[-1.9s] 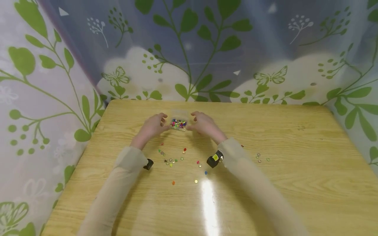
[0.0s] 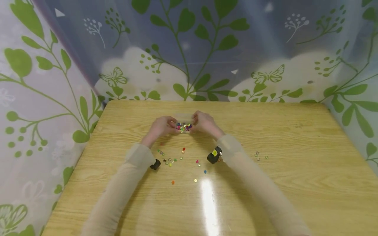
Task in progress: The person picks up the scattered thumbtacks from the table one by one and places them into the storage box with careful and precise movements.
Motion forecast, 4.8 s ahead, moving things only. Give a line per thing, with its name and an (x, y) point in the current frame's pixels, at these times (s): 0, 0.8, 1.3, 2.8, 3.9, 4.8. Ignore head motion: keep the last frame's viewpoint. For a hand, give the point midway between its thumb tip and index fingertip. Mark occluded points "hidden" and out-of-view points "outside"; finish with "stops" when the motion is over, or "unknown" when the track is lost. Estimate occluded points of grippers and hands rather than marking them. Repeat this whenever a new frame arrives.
clear plastic thumbtack box: (184, 126) (194, 131) (200, 135) (211, 148) stops
left hand: (179, 126) (188, 131) (194, 136) (205, 146) stops
right hand: (192, 124) (201, 129) (207, 133) (218, 145) (246, 131) (263, 156)

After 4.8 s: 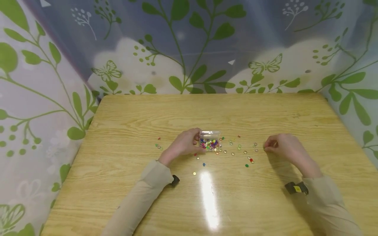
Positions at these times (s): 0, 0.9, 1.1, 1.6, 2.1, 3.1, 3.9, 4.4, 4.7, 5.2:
yellow-green thumbtack: (265, 149) (237, 143) (224, 143) (215, 143) hidden hidden hidden hidden hidden hidden
silvery thumbtack: (255, 144) (255, 144) (255, 144) (255, 144) (255, 144) (255, 144) (252, 139) (223, 138) (212, 140) hidden
right hand: (261, 148) (236, 143) (224, 142) (215, 141) (218, 139) (254, 142) (249, 139) (223, 138) (213, 141) (217, 140)

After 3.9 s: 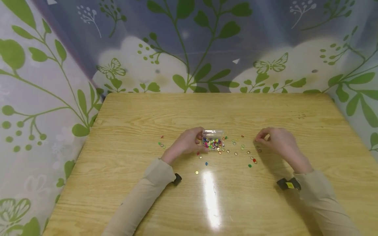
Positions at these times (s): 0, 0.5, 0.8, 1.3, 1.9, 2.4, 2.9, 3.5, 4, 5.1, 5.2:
silvery thumbtack: (256, 140) (226, 138) (216, 140) hidden hidden hidden hidden hidden hidden hidden hidden
dark red thumbtack: (242, 136) (242, 136) (242, 136) (242, 136) (242, 136) (242, 137) (233, 135) (218, 141) hidden hidden hidden
right hand: (253, 140) (226, 138) (216, 140) (220, 140) (245, 131) (240, 136) (232, 136) (219, 141) (225, 137) (255, 145) (255, 145)

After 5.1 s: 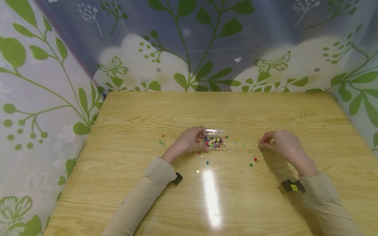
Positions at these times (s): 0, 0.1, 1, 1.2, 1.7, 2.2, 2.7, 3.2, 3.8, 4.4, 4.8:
pale gold thumbtack: (259, 146) (259, 146) (256, 139) (250, 136) (224, 138) (219, 140) hidden hidden hidden hidden hidden
right hand: (257, 144) (256, 145) (254, 138) (248, 136) (225, 138) (219, 140) (219, 139) (232, 133) (259, 144) (258, 148) (257, 149)

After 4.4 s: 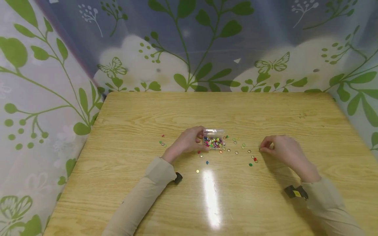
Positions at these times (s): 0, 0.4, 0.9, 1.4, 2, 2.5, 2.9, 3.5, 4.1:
brass thumbtack: (260, 149) (260, 150) (260, 148) (258, 141) (234, 137) (217, 139) (215, 139) hidden hidden
right hand: (257, 148) (257, 149) (257, 147) (255, 140) (233, 137) (216, 139) (215, 138) (231, 137) (253, 153)

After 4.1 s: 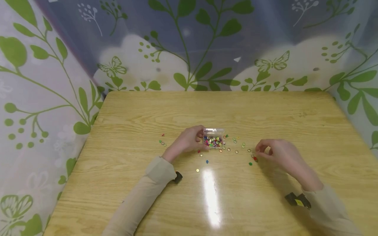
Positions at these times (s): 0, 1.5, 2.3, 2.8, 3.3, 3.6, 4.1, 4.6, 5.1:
orange-rimmed brass thumbtack: (256, 160) (256, 144) (220, 136) (217, 137) hidden hidden hidden hidden hidden
white-rimmed thumbtack: (253, 155) (253, 155) (253, 155) (253, 155) (253, 155) (253, 155) (252, 156) (253, 154) (252, 144)
right hand: (253, 152) (254, 143) (220, 136) (216, 136) (233, 135) (245, 141) (248, 154) (250, 152) (249, 144)

